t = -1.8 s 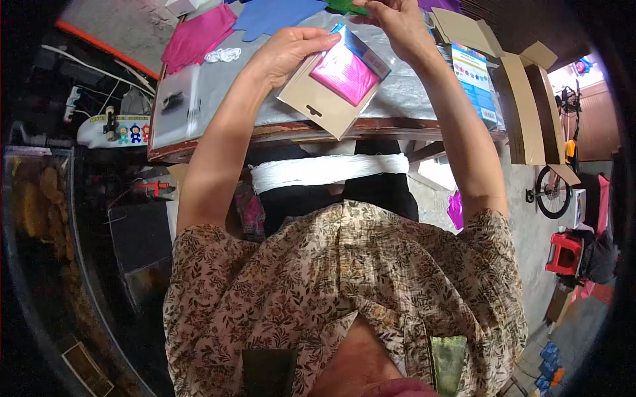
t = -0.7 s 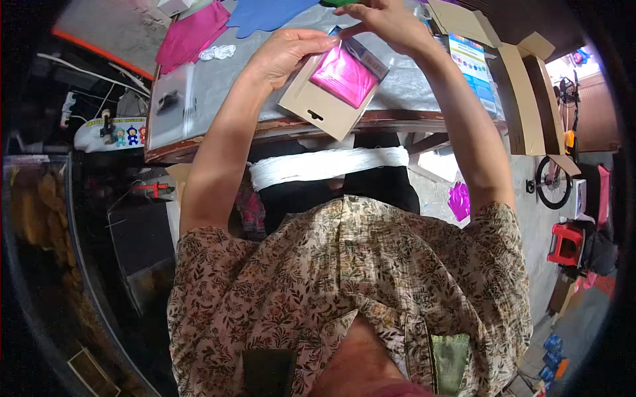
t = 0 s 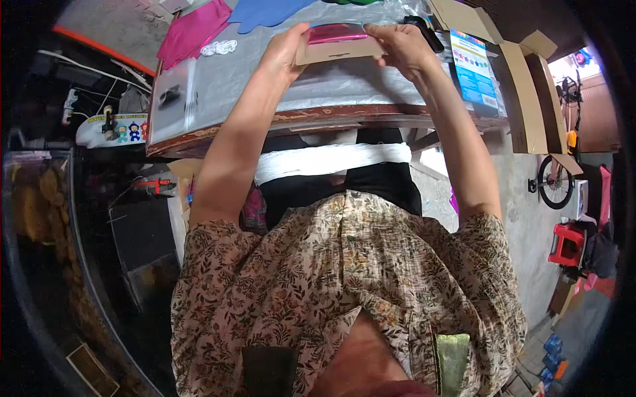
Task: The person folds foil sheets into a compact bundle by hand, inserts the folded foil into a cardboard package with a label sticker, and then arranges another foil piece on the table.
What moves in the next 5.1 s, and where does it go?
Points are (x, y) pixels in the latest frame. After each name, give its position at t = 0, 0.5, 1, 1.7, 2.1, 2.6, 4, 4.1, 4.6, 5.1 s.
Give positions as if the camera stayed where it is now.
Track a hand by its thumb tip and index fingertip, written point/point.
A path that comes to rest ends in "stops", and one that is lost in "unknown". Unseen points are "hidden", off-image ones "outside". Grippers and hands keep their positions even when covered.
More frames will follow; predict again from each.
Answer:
cardboard package with pink foil and blue label: (339, 43) (333, 76) (343, 106) (345, 131) (345, 138) (342, 139) (318, 70) stops
left hand: (307, 24)/(317, 29) (293, 37)/(310, 38) (317, 67)/(332, 66) (328, 84)/(338, 80) (343, 97)/(349, 91) (349, 108)/(350, 103) (299, 41)/(301, 36) (298, 43)/(300, 37) (297, 45)/(298, 39) (291, 52)/(293, 43)
right hand: (366, 30)/(370, 45) (367, 63)/(363, 70) (373, 57)/(366, 60) (367, 82)/(363, 79) (361, 93)/(353, 75) (361, 97)/(356, 84) (445, 201)/(450, 204) (452, 155)/(459, 156) (329, 44)/(323, 24) (333, 43)/(329, 39)

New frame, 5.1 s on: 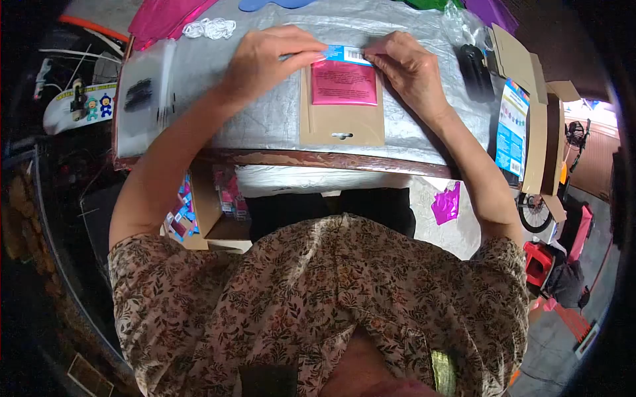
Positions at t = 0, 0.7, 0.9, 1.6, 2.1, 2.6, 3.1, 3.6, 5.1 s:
cardboard package with pink foil and blue label: (343, 93) (342, 95) (336, 96) (359, 68) (373, 104) (387, 114) (393, 144) (376, 154) hidden
left hand: (315, 58)/(321, 46) (306, 70)/(316, 54) (304, 73)/(311, 57) (333, 11)/(330, 3) (344, 35)/(352, 21) (370, 92)/(374, 73) (384, 139)/(390, 125) (319, 111)/(326, 101) (101, 136)/(97, 125)
right hand: (376, 58)/(373, 52) (359, 87)/(362, 45) (345, 103)/(353, 53) (416, 100)/(402, 92) (419, 126)/(410, 126) (422, 122)/(414, 117) (465, 108)/(450, 94) (437, 98)/(429, 96) (409, 117)/(398, 113)

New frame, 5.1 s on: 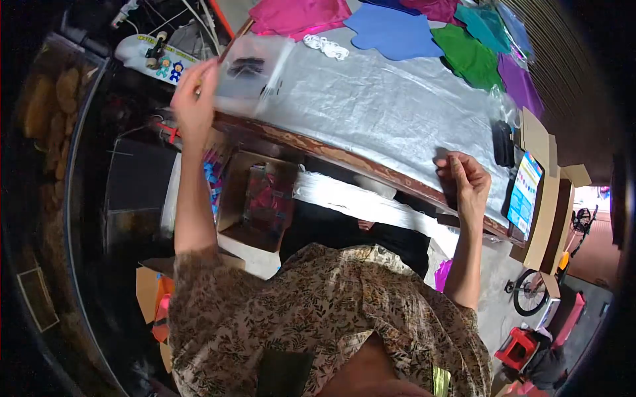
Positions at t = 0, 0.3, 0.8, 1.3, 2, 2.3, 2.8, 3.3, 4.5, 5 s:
pink star-shaped foil sheet: (298, 14) (298, 14) (299, 2) outside (188, 15) outside (456, 132) (435, 125) stops
left hand: (213, 74)/(212, 64) (305, 24)/(304, 16) (305, 19)/(301, 19) (294, 1)/(292, 2) (151, 21)/(156, 20) outside (481, 218)/(480, 206) (529, 339)/(509, 336) unknown
right hand: (455, 158)/(448, 155) (456, 157)/(449, 155) (409, 73)/(402, 62) (316, 34)/(320, 21) (300, 26)/(303, 11) (328, 24)/(327, 5) (465, 43)/(462, 32) (463, 116)/(448, 97) unknown

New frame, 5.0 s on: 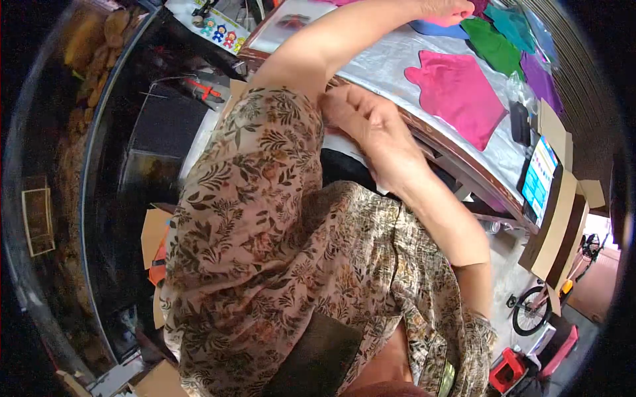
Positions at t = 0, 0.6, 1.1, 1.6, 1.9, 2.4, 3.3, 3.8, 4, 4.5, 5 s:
light blue star-shaped foil sheet: (437, 30) (437, 30) (437, 30) (437, 30) (437, 30) (437, 30) (437, 30) (437, 30) (437, 30) (429, 11) (426, 6)
left hand: (469, 17)/(467, 12) (451, 52)/(458, 50) (448, 38)/(456, 37) (423, 34)/(425, 30) outside (426, 34)/(425, 28) (411, 0)/outside outside (422, 21)/(421, 15) (419, 26)/(417, 23) (422, 14)/(421, 12)
right hand: (333, 103)/(321, 104) (261, 125)/(269, 133) (292, 194)/(269, 163) (480, 128)/(485, 106) (461, 116)/(469, 98) (446, 80)/(453, 57) (492, 79)/(498, 63) (489, 75)/(493, 63) (486, 76)/(491, 64) (479, 73)/(481, 57) (436, 38)/(429, 17)

